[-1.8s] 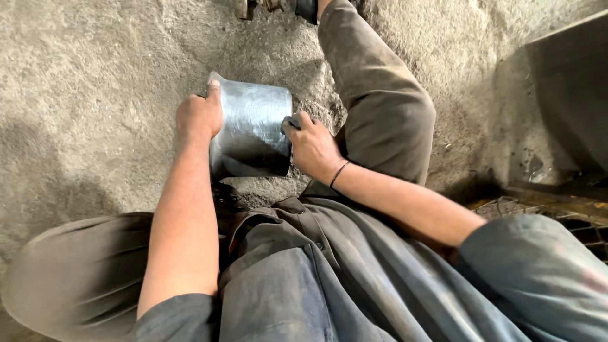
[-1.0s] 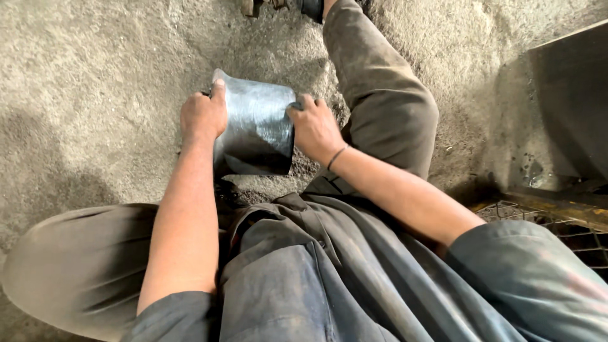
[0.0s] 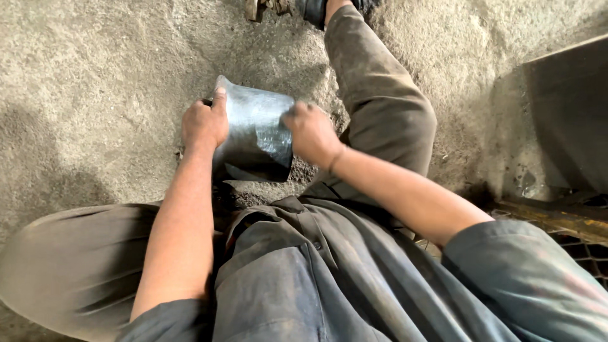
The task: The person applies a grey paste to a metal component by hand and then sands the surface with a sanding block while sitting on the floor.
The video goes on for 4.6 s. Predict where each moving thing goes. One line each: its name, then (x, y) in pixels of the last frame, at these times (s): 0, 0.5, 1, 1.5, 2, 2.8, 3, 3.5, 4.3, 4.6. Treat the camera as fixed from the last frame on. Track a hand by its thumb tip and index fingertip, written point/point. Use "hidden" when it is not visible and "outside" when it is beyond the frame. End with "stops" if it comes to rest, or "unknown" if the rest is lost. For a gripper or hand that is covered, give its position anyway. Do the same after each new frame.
small dark sanding block: (290, 116) (290, 134) (285, 128) (278, 105) (257, 123) (241, 131) (242, 104) (234, 134) (233, 125) (233, 127)
left hand: (221, 89)/(211, 107) (219, 91)/(212, 110) (217, 91)/(210, 112) (215, 94)/(210, 111) (213, 93)/(211, 108) stops
right hand: (302, 131)/(286, 124) (294, 141)/(279, 128) (297, 137)/(280, 127) (281, 128)/(274, 121) (273, 135)/(259, 120) (252, 142)/(240, 131) (249, 132)/(239, 122) (248, 143)/(237, 134) (242, 140)/(236, 133) (242, 139)/(241, 136)

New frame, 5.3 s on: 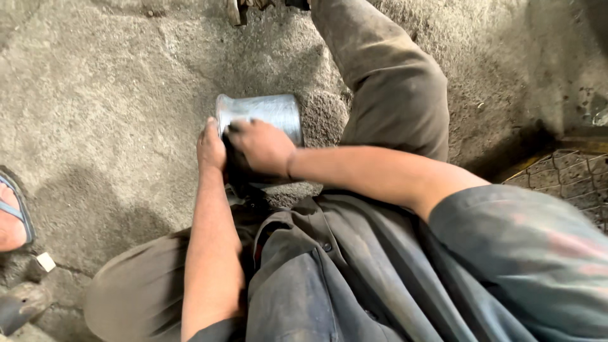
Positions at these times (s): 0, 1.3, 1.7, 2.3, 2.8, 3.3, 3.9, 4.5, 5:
small dark sanding block: (233, 130) (232, 124) (232, 126) (230, 132) (230, 130) (234, 132) (231, 118) (232, 136) (229, 106)
left hand: (211, 118)/(219, 125) (209, 119)/(224, 123) (210, 116)/(223, 120) (208, 119)/(221, 120) (201, 117)/(218, 122) (204, 123)/(223, 132) (212, 129)/(228, 136) (205, 130)/(228, 131) (201, 129)/(213, 137)
right hand: (243, 151)/(238, 139) (242, 142)/(230, 130) (241, 146)/(229, 133) (242, 148)/(226, 132) (243, 146)/(226, 130) (244, 148)/(232, 135) (244, 135)/(231, 126) (237, 148)/(217, 134) (236, 111)/(221, 106)

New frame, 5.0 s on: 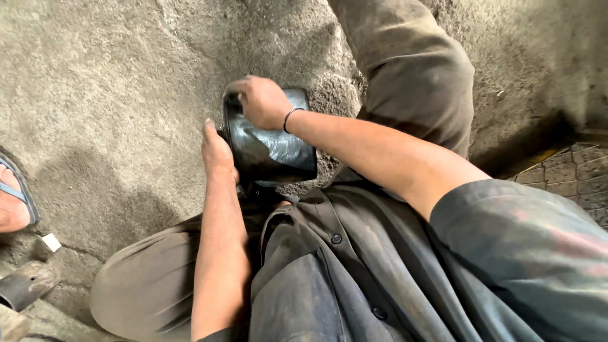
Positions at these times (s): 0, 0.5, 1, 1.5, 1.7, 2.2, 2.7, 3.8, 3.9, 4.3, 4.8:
small dark sanding block: (234, 95) (229, 111) (228, 130) (236, 125) (231, 128) (230, 114) (233, 96) (267, 103) (268, 100) (270, 101) (280, 80)
left hand: (206, 119)/(218, 126) (200, 120)/(225, 120) (199, 121)/(230, 120) (195, 120)/(222, 118) (195, 119)/(229, 115) (200, 123)/(219, 126) (199, 120)/(217, 124) (199, 98)/(210, 106) (209, 105)/(213, 110) (233, 99)/(228, 113) (266, 159)/(252, 154)
right hand: (241, 100)/(226, 95) (247, 140)/(228, 124) (244, 140)/(221, 130) (243, 150)/(226, 133) (246, 144)/(223, 132) (246, 134)/(219, 116) (248, 118)/(234, 106) (278, 108)/(272, 96) (279, 107)/(273, 96) (277, 107)/(272, 98) (286, 78)/(281, 70)

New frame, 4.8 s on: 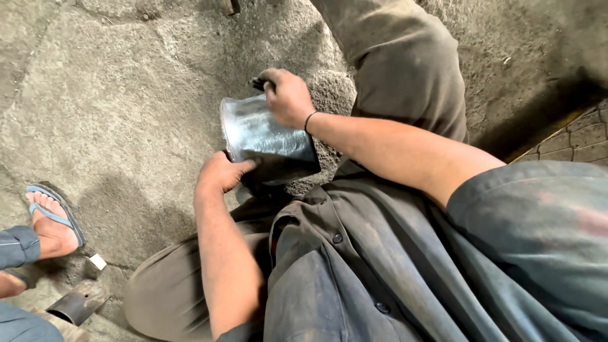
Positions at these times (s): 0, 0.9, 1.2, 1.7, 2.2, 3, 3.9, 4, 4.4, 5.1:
curved grey metal component: (270, 141) (271, 141) (272, 142) (272, 142) (274, 148) (264, 158) (271, 156) (270, 158) (267, 152) (261, 159)
small dark sanding block: (260, 84) (266, 78) (256, 87) (250, 91) (245, 94) (240, 157) (231, 156) (234, 179) (228, 154) (238, 157)
left hand: (258, 163)/(246, 159) (205, 111)/(220, 124) (213, 109)/(225, 126) (226, 113)/(214, 112) (245, 110)/(240, 105) (205, 130)/(215, 135) (217, 130)/(226, 136) (214, 131)/(227, 134) (214, 129)/(229, 138) (210, 130)/(217, 137)
right hand: (265, 80)/(261, 73) (261, 95)/(257, 74) (254, 86)/(250, 92) (250, 89)/(248, 94) (248, 100)/(247, 98) (249, 169)/(243, 160) (238, 168)/(230, 164) (242, 179)/(229, 175) (240, 169)/(228, 162) (255, 171)/(246, 167)

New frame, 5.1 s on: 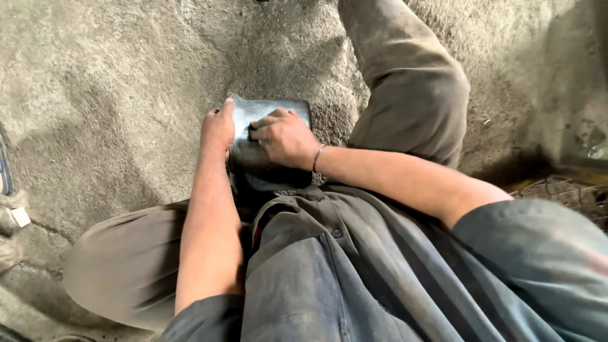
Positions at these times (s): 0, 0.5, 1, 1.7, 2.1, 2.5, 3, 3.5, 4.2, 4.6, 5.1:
small dark sanding block: (256, 131) (257, 150) (252, 134) (253, 130) (251, 131) (252, 130) (260, 128) (266, 129) (257, 134) (262, 131) (262, 136)
right hand: (268, 149)/(259, 144) (268, 155)/(260, 153) (267, 151)/(261, 146) (271, 150)/(266, 147) (264, 145)/(260, 144) (262, 144)/(257, 141) (262, 143)/(253, 138) (274, 142)/(262, 138) (269, 148)/(254, 140) (285, 167)/(253, 135) (285, 177)/(253, 139)

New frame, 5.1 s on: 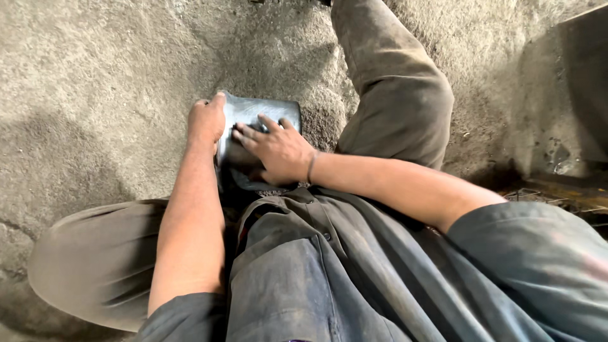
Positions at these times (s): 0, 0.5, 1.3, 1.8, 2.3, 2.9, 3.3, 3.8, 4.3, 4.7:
small dark sanding block: (250, 130) (253, 141) (247, 125) (253, 115) (269, 142) (261, 116) (269, 119) (289, 140) (276, 117) (288, 117)
right hand: (270, 174)/(239, 133) (266, 171)/(237, 138) (263, 161)/(233, 119) (265, 167)/(248, 123) (279, 175)/(250, 135) (267, 166)/(257, 118) (269, 166)/(259, 118) (288, 177)/(273, 131) (273, 166)/(268, 118) (283, 169)/(284, 120)

